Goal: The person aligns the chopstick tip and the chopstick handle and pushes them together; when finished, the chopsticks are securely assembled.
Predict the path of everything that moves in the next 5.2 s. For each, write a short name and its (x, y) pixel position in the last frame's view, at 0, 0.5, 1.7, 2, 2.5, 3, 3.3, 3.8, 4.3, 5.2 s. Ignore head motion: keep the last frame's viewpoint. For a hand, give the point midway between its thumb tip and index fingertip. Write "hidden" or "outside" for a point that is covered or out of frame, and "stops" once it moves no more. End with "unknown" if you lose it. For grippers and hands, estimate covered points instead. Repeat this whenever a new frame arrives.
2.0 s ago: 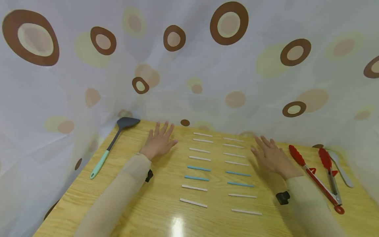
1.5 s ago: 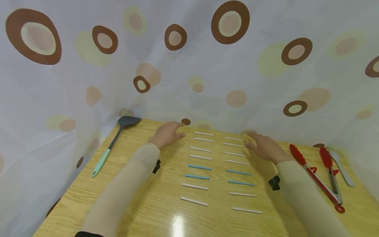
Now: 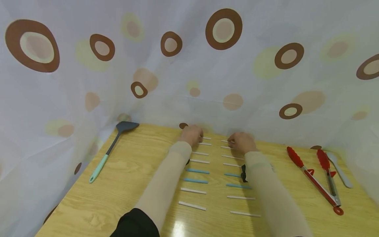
white chopstick handle: (204, 138) (204, 139) (205, 130) (207, 137) (208, 144) (210, 148) (212, 149) (213, 149) (213, 149) (210, 156)
white chopstick tip: (229, 141) (229, 143) (237, 136) (235, 140) (230, 147) (226, 149) (226, 150) (226, 150) (225, 150) (222, 153)
left hand: (207, 139) (204, 138) (208, 132) (210, 138) (210, 145) (213, 148) (214, 149) (215, 149) (214, 148) (214, 157)
right hand: (231, 142) (232, 142) (240, 137) (238, 141) (236, 149) (232, 151) (232, 152) (233, 152) (231, 151) (228, 153)

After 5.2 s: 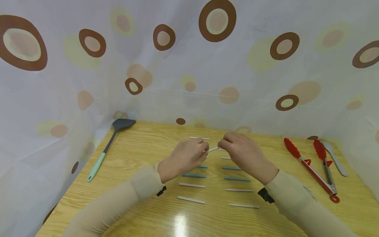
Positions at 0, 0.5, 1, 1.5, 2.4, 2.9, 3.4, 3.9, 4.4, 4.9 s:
white chopstick handle: (207, 151) (188, 151) (152, 165) (137, 165) (127, 165) (126, 167) stops
white chopstick tip: (218, 147) (199, 136) (162, 145) (146, 145) (138, 146) (135, 147) stops
left hand: (211, 152) (190, 155) (161, 159) (146, 159) (136, 160) (135, 162) (146, 152) (184, 140) (202, 138) (204, 139)
right hand: (225, 147) (223, 143) (228, 138) (229, 137) (231, 140) (232, 141) (232, 141) (232, 141) stops

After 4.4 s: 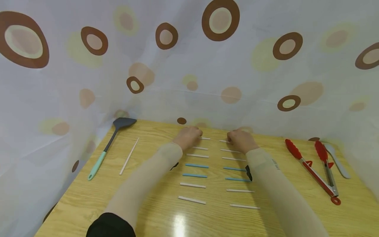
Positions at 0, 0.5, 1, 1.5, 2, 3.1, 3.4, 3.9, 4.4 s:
white chopstick handle: (203, 138) (203, 140) (202, 136) (199, 138) (200, 138) (205, 141) (206, 141) (208, 143) (209, 144)
white chopstick tip: (227, 141) (226, 142) (227, 139) (231, 139) (228, 139) (221, 142) (220, 142) stops
left hand: (203, 138) (205, 139) (203, 136) (202, 138) (202, 138) (207, 141) (207, 141) (210, 142) (209, 143)
right hand: (232, 141) (230, 141) (232, 139) (236, 139) (233, 141) (227, 143) (226, 143) (226, 145) (226, 146)

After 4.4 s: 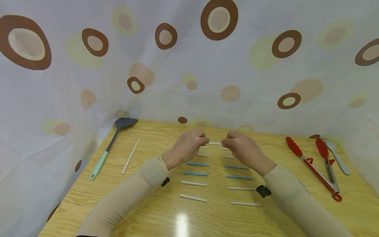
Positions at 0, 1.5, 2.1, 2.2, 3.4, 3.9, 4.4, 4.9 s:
white chopstick handle: (209, 143) (211, 149) (171, 161) (168, 163) (138, 168) (136, 167) stops
white chopstick tip: (220, 144) (218, 146) (181, 138) (177, 140) (144, 149) (142, 147) (142, 146) hidden
left hand: (210, 142) (212, 151) (181, 153) (178, 155) (147, 160) (146, 160) (145, 159) (154, 147)
right hand: (226, 145) (223, 146) (232, 149) (233, 150) (238, 151) (232, 148) stops

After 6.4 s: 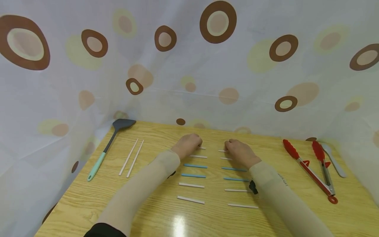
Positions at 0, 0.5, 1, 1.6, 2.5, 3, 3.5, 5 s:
white chopstick handle: (198, 147) (197, 147) (195, 143) (201, 140) (207, 143) (208, 144) (209, 144) (209, 148)
white chopstick tip: (225, 151) (227, 150) (232, 150) (227, 143) (221, 144) (220, 144) (220, 145) (219, 148)

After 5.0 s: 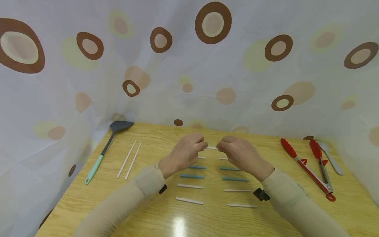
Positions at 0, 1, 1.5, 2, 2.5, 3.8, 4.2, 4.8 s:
white chopstick handle: (206, 148) (180, 155) (152, 170) (142, 171) (138, 171) stops
white chopstick tip: (217, 148) (192, 143) (164, 150) (150, 151) (146, 151) stops
left hand: (208, 147) (185, 157) (162, 162) (152, 160) (148, 159) (202, 155) stops
right hand: (222, 149) (223, 151) (229, 157) stops

